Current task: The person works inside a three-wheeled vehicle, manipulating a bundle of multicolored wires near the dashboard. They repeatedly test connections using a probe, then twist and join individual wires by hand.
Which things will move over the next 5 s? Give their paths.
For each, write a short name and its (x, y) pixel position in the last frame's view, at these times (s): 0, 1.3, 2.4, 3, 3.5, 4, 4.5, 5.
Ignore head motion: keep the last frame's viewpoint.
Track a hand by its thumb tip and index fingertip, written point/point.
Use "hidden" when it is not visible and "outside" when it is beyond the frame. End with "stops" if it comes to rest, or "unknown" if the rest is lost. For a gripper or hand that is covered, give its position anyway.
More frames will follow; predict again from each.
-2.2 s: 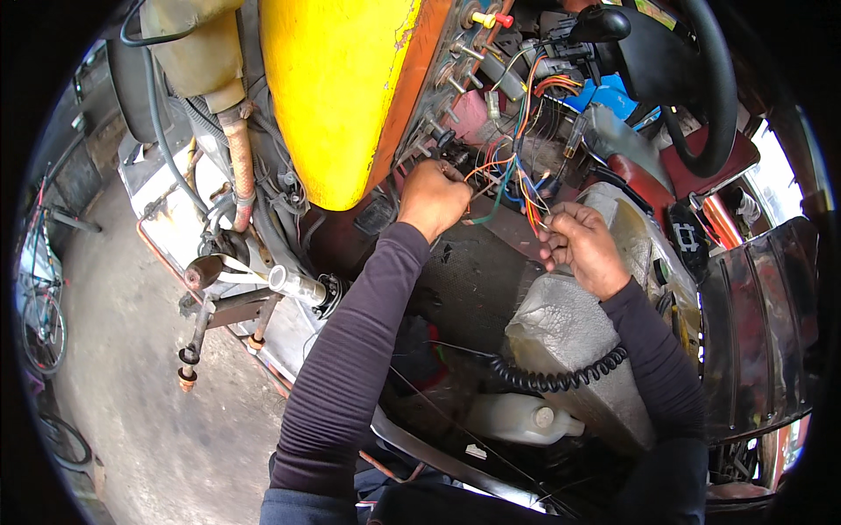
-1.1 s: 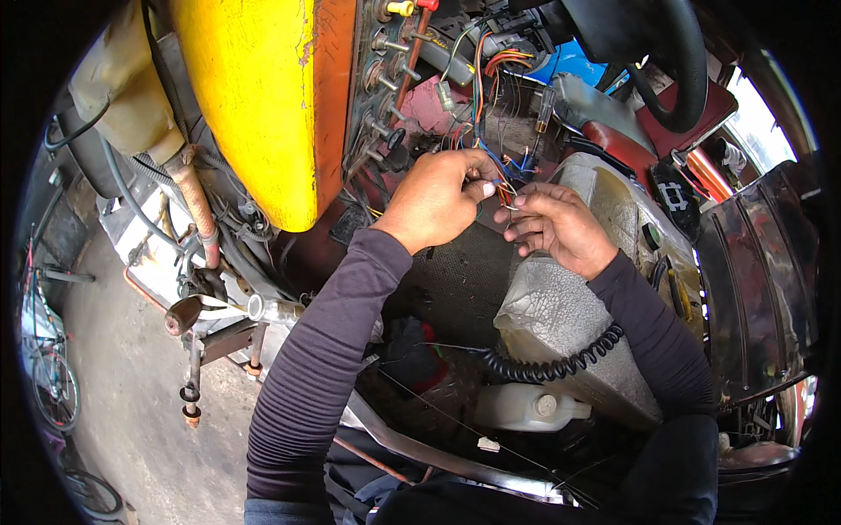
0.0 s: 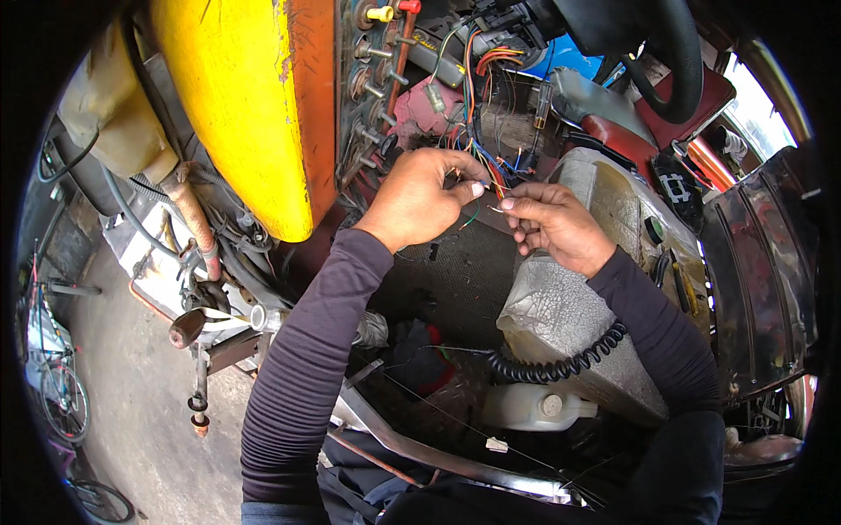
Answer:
bundle of multicolored wires: (484, 157) (473, 153) (474, 153) (464, 151) (466, 155) (469, 156) (487, 170) (482, 166)
long thin green and white wire: (463, 223) hidden (451, 265) (451, 266) (454, 267) (457, 269) (415, 280) hidden
left hand: (475, 189)/(481, 180) (493, 203)/(487, 196) (517, 176)/(511, 187) (505, 185)/(494, 192) (509, 194)/(499, 202) (508, 192)/(500, 197) (421, 188)/(429, 191) (452, 202)/(454, 186)
right hand: (505, 201)/(505, 209) (522, 218)/(532, 210) (526, 188)/(530, 185) (529, 214)/(525, 190) (519, 211)/(518, 206) (515, 207)/(514, 201) (575, 204)/(575, 192) (525, 228)/(519, 211)

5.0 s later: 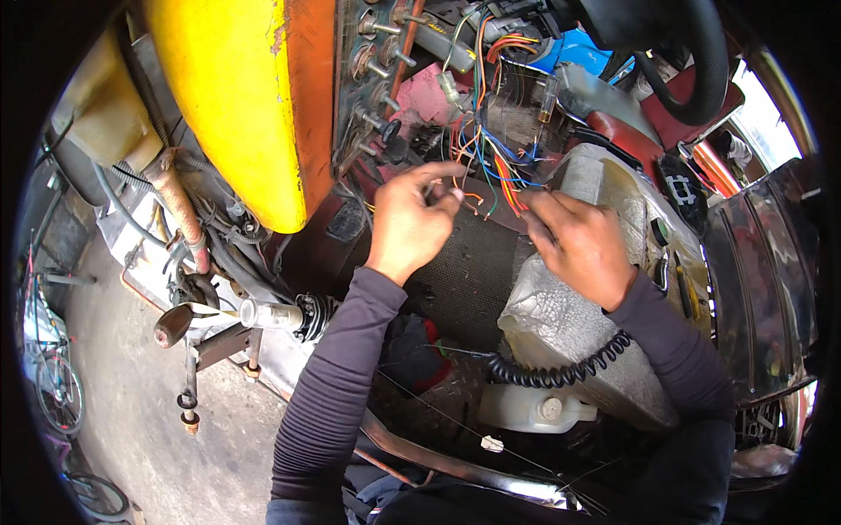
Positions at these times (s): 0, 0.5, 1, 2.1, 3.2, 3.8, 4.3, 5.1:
left hand: (456, 194)/(458, 177) (479, 197)/(483, 185) (504, 199)/(502, 192) (519, 206)/(514, 194) (520, 206)/(515, 196) (511, 214)/(515, 197) (513, 204)/(514, 191) (514, 218)/(522, 202)
right hand: (532, 225)/(527, 206) (521, 212)/(519, 198) (527, 218)/(523, 202) (527, 198)/(528, 199) (534, 199)/(541, 195) (531, 191)/(529, 207) (538, 209)/(539, 188) (533, 208)/(529, 189)

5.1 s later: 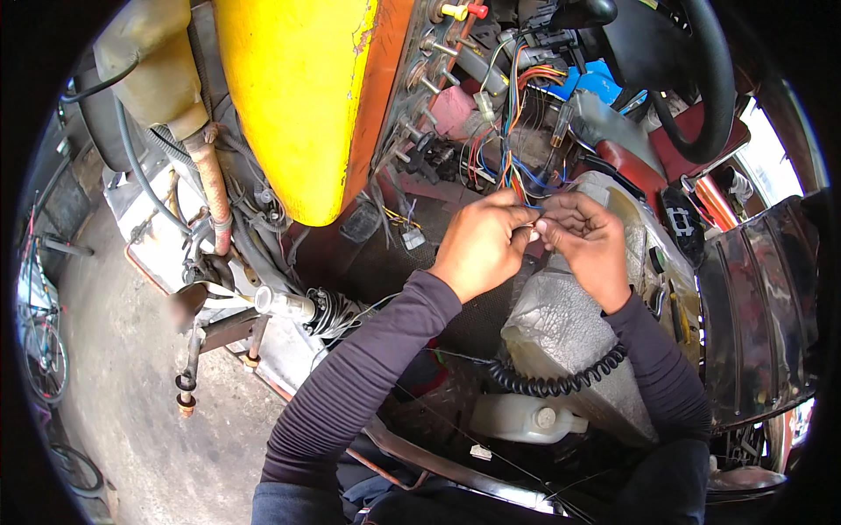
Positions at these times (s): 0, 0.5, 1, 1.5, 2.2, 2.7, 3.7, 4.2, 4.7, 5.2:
test light probe with black coiled cord: (660, 302) (660, 302) (660, 302) (660, 302) (660, 302) (660, 302) (656, 284) (625, 266) (620, 267) (689, 70)
long thin green and white wire: (378, 303) (375, 298) (377, 292) (364, 301) (370, 303) (370, 305) (379, 365) (403, 365) (404, 363) (405, 358)
left hand: (525, 230)/(534, 216) (518, 223)/(525, 216) (516, 223)/(518, 218) (518, 218)/(523, 211) (526, 228)/(529, 218) (520, 222)/(525, 213) (508, 286)/(512, 273) (540, 220)/(543, 213) (540, 210)/(546, 205) (538, 216)/(542, 212)
right hand: (543, 222)/(541, 205) (549, 230)/(545, 207) (544, 218)/(546, 225) (546, 232)/(542, 210) (549, 212)/(543, 221) (537, 229)/(537, 212) (646, 281)/(656, 259) (618, 242)/(612, 207) (610, 240)/(600, 214) (584, 37)/outside

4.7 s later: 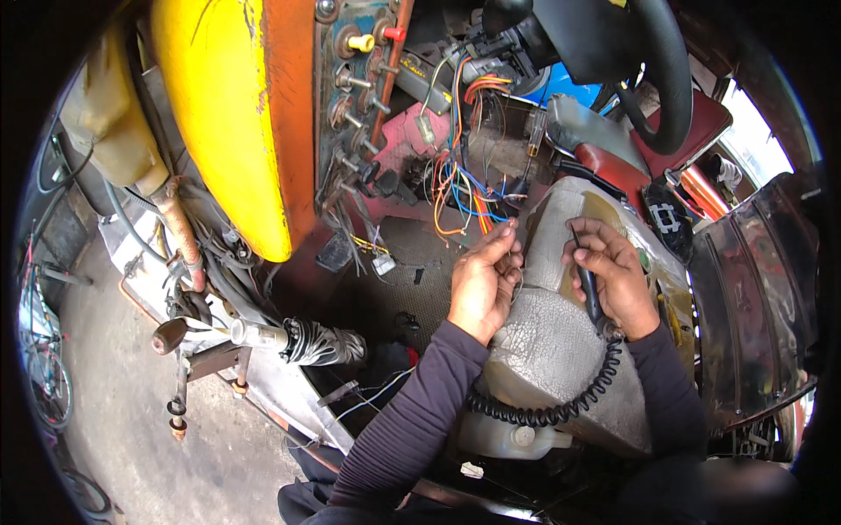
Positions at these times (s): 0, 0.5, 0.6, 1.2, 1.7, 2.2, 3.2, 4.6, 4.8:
bundle of multicolored wires: (460, 186) (465, 188) (463, 190) (463, 189) (449, 184) (443, 167) (455, 209) (460, 200) (462, 201)
test light probe with black coiled cord: (587, 282) (591, 57) (574, 44) (589, 281) (529, 234) (515, 242) (502, 226) (533, 277) (548, 282)
left hand: (505, 230)/(512, 223) (504, 236)/(510, 231) (503, 238)/(510, 233) (511, 233)/(517, 227) (511, 237)/(512, 240) (512, 238)/(512, 241) (521, 233)/(520, 238) (507, 239)/(513, 241) (505, 253)/(509, 247)
right hand: (580, 253)/(569, 227) (511, 43)/outside (501, 34)/outside (557, 235)/(532, 205) (486, 236)/(453, 222) (482, 240)/(455, 230) (461, 239)/(429, 218) (497, 264)/(479, 249) (499, 270)/(484, 257)

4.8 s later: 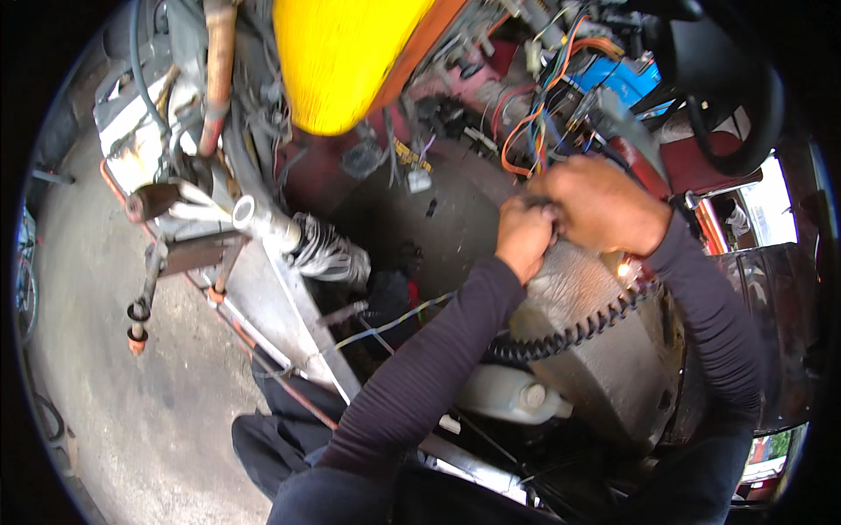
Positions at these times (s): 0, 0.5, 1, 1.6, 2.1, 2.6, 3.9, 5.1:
test light probe with black coiled cord: (611, 243) (732, 82) (721, 50) (709, 39) (727, 57) (677, 208) (607, 210) (723, 62)
black turn signal stalk: (670, 8) (670, 8) (675, 6) (672, 3) (696, 19) (682, 11) (682, 11) (696, 14)
left hand: (549, 206)/(557, 201) (565, 199)/(565, 198) (565, 197)/(567, 197) (566, 199)/(566, 199) (565, 199)/(564, 199) (569, 199)/(572, 199) (567, 191)/(565, 203) (570, 198)/(573, 199)
right hand: (554, 218)/(541, 201) (680, 41)/(713, 18) (654, 8)/(696, 21) outside/(682, 8) (676, 11)/(703, 26) (672, 123)/(658, 81) (557, 192)/(543, 169) unknown

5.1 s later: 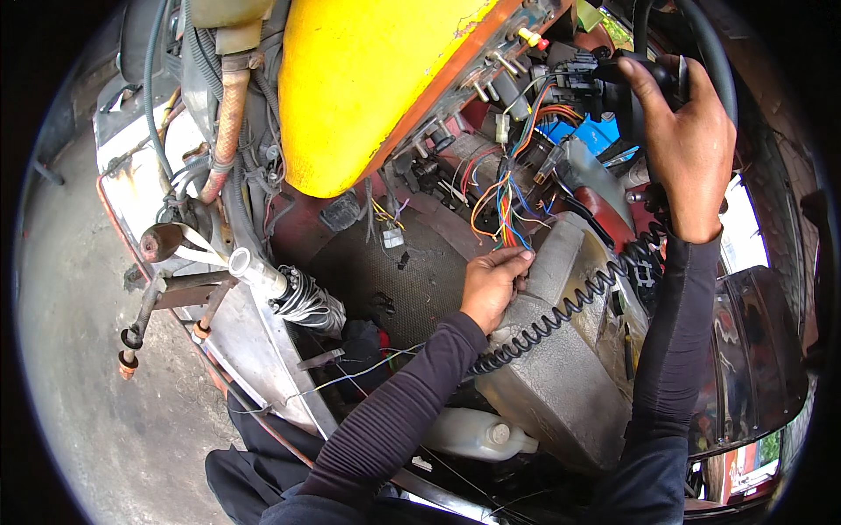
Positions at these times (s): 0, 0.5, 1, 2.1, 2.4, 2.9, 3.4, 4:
test light probe with black coiled cord: (673, 118) (675, 171) (562, 328) (560, 302) (560, 303) (573, 308) stops
right hand: (628, 67)/(666, 60) (666, 99)/(686, 74) (521, 296)/(520, 271) (501, 267)/(514, 247) (502, 268)/(515, 247) (515, 275)/(527, 259) (514, 264)/(528, 251) (521, 264)/(533, 250)

